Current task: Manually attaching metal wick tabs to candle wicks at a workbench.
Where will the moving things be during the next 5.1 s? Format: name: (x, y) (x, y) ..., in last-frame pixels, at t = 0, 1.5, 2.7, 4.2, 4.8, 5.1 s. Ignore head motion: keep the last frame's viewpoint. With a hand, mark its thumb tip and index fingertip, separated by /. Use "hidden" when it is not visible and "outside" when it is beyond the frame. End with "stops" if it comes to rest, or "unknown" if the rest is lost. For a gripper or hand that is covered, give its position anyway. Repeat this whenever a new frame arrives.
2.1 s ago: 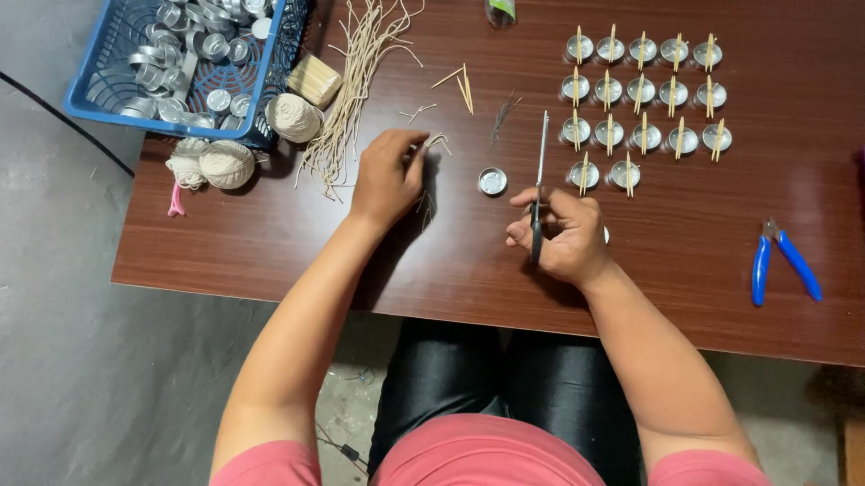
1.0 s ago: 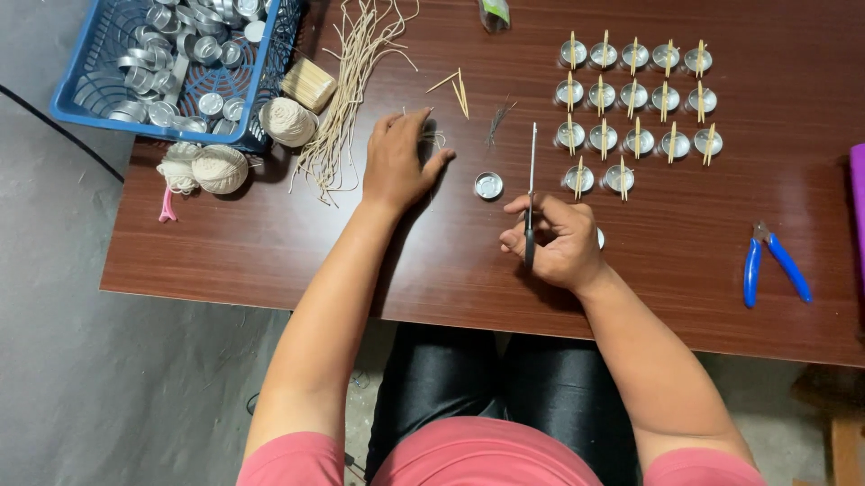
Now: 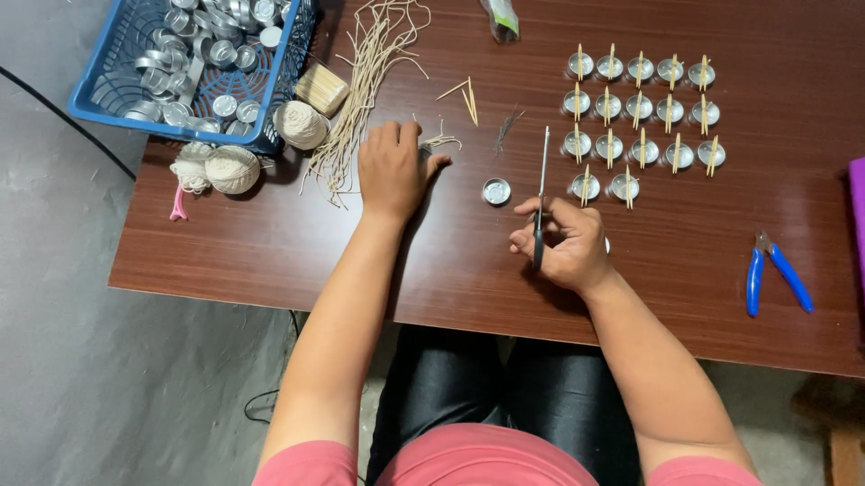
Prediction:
black-handled scissors: (541, 205) (538, 208) (785, 197) (778, 195) stops
bunch of short cut wicks: (437, 140) (432, 126) stops
empty aluminium tealight cup: (605, 246) (605, 246) (605, 246) (584, 237) (582, 237) (577, 237)
left hand: (451, 160)/(415, 137) (480, 189)/(466, 142) (447, 166)/(449, 168) (433, 162)/(432, 151) (438, 162)/(428, 149) (429, 159)/(428, 153)
right hand: (508, 233)/(515, 217) (507, 235)/(512, 219) (751, 206)/(794, 211) (580, 255)/(589, 221) (563, 231)/(562, 205) (510, 134)/(507, 121)

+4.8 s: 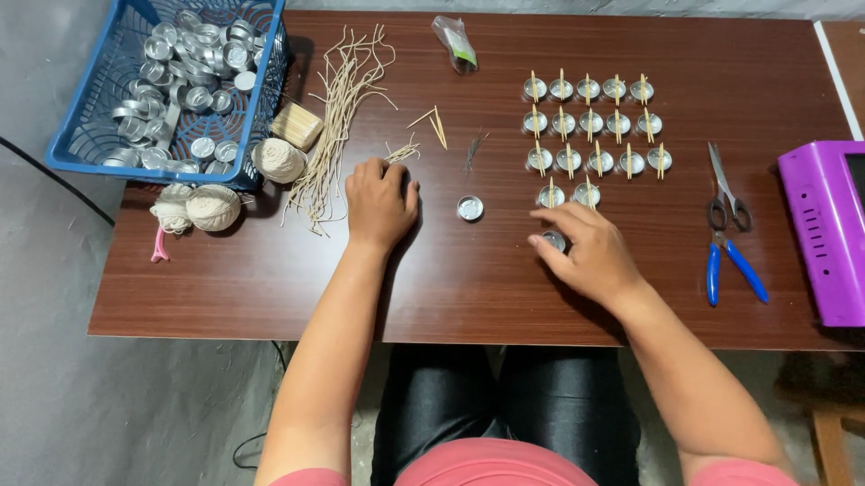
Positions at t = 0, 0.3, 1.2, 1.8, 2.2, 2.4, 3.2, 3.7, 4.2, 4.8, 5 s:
pair of wooden toothpicks: (439, 128) (439, 128) (443, 120) (456, 129) (451, 78) (455, 133) (357, 131) (357, 125) (446, 162) (467, 184) (468, 181)
single short wick: hidden hidden hidden hidden hidden hidden hidden (414, 147) (461, 148) (471, 182) (466, 182)
left hand: (413, 185)/(402, 174) (405, 183)/(403, 177) (404, 182)/(401, 179) (405, 183)/(401, 179) (405, 177)/(402, 172) (426, 163)/(427, 152) (347, 124)/(356, 117) (354, 126)/(364, 120) (447, 162)/(459, 161) (475, 184)/(482, 194) (472, 184)/(480, 197)
right hand: (535, 239)/(531, 215) (477, 154)/(473, 143) (452, 118)/(454, 130) (468, 127)/(471, 139) (455, 94)/(455, 110) (456, 141)/(454, 145) (422, 153)/(416, 141) (418, 152)/(422, 147) (475, 150)/(468, 143) (477, 173)/(472, 171) (476, 175)/(470, 166)

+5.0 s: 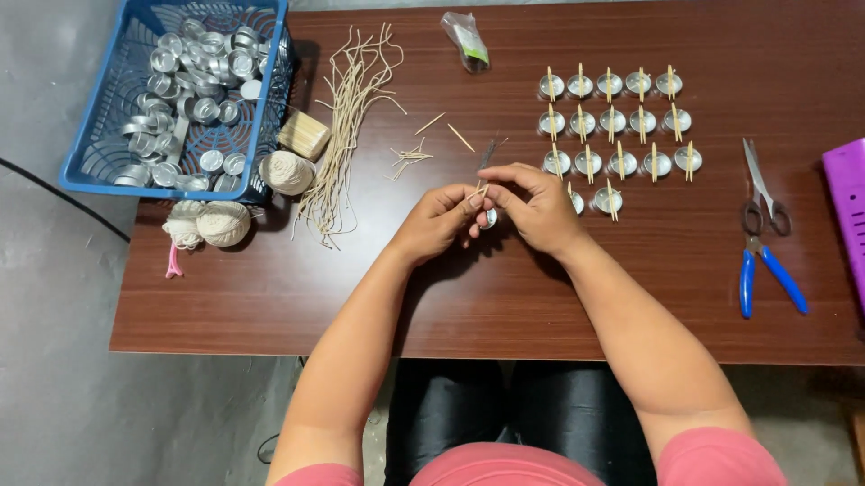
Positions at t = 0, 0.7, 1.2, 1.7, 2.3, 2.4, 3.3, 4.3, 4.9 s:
right hand: (487, 186)/(481, 177) (484, 198)/(478, 196) (488, 195)/(482, 189) (483, 198)/(477, 191) (482, 199)/(478, 197) (482, 195)/(478, 198) (486, 185)/(482, 192) (489, 192)/(483, 192) (488, 192)/(485, 199)

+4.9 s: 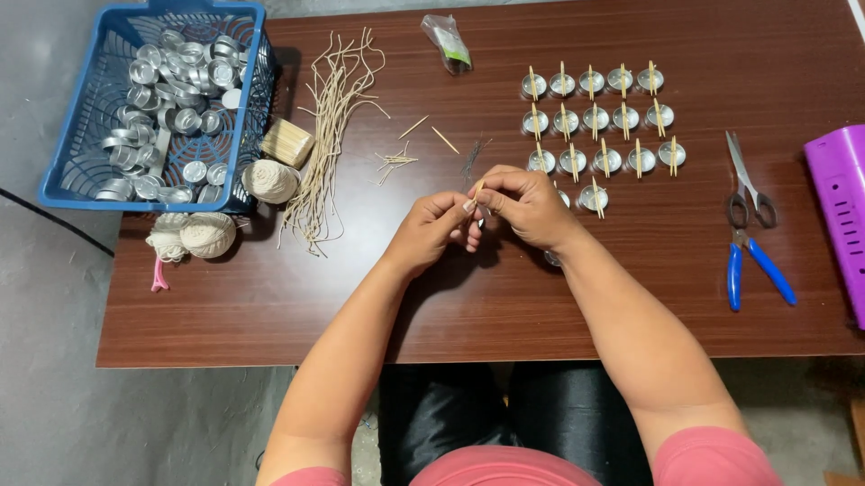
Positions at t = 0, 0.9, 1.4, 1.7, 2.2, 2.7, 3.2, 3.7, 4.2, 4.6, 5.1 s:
pair of wooden toothpicks: (474, 196) (475, 194) (475, 197) (476, 195) (477, 198) (478, 207) (478, 205) (456, 186) (435, 167) (439, 169) (444, 172)
thin piece of wire: hidden hidden hidden hidden hidden hidden hidden hidden hidden (470, 166) (507, 143)
left hand: (474, 201)/(479, 215) (473, 204)/(481, 220) (478, 207)/(483, 224) (476, 204)/(482, 217) (470, 205)/(485, 213) (474, 222)/(484, 224) (478, 216)/(484, 225) (460, 194)/(465, 200) (437, 176)/(447, 178) (442, 177)/(452, 180) (446, 181)/(455, 185)
right hand: (472, 195)/(469, 203) (472, 192)/(470, 201) (473, 198)/(469, 204) (474, 196)/(467, 200) (474, 194)/(467, 197) (477, 201)/(472, 208) (474, 201)/(470, 213) (481, 174)/(473, 166) (474, 177)/(466, 179) (472, 171)/(463, 174) (545, 120)/(544, 116)

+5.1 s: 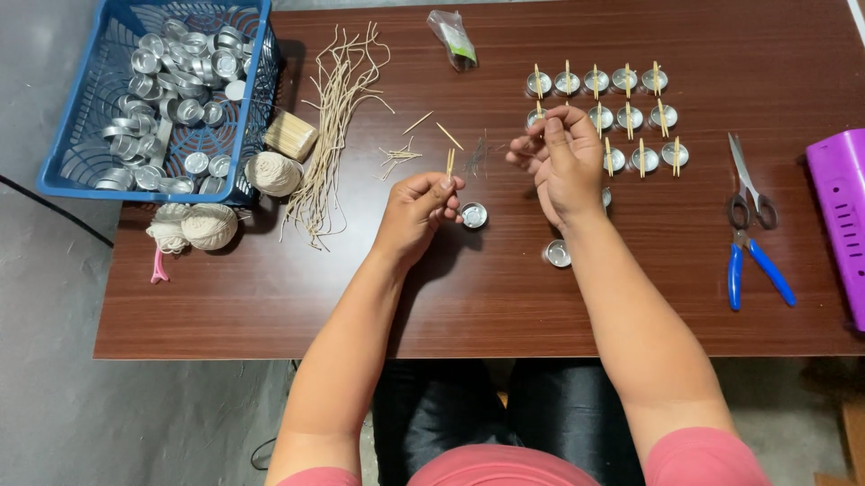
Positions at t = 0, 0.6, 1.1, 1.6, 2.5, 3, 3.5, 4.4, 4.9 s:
pair of wooden toothpicks: (449, 169) (478, 192) (485, 200) (487, 199) (483, 196) (480, 193) (477, 190) (469, 179) (466, 177)
thin piece of wire: (514, 140) (486, 176) (485, 198) hidden hidden hidden hidden (475, 178) (476, 174)
left hand: (451, 178)/(460, 182) (478, 204)/(483, 212) (482, 210)/(484, 219) (482, 211)/(484, 219) (480, 207)/(482, 210) (481, 204)/(484, 186) (480, 201)/(483, 186) (467, 190)/(468, 183) (463, 188)/(466, 177)
right hand: (552, 119)/(551, 115) (492, 175)/(482, 159) (484, 192)/(477, 195) (476, 203)/(482, 206) (481, 200)/(479, 195) (477, 195)/(482, 185) (475, 193)/(485, 181) (483, 186)/(475, 178) (488, 179)/(483, 177)

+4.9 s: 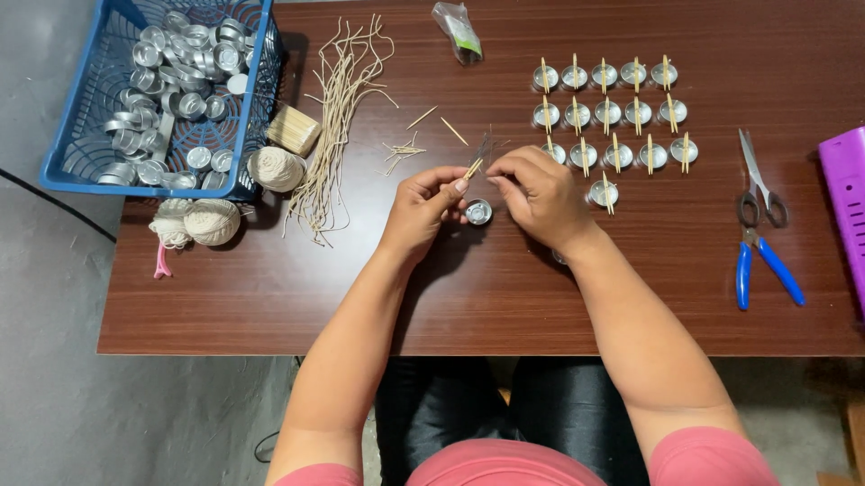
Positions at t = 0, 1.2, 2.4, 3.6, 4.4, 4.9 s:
pair of wooden toothpicks: (470, 173) (497, 212) (485, 205) (477, 185) (493, 209) (484, 184)
single short wick: hidden (494, 217) hidden hidden (492, 217) (478, 191)
left hand: (467, 184)/(470, 173) (488, 214)/(496, 207) (478, 209)/(485, 205) (470, 191)/(473, 186) (476, 209)/(490, 212) (472, 190)/(480, 185)
right hand: (492, 175)/(487, 173) (493, 198)/(493, 199) (488, 192)/(486, 193) (488, 179)/(487, 181) (495, 204)/(497, 205) (497, 179)/(484, 184)

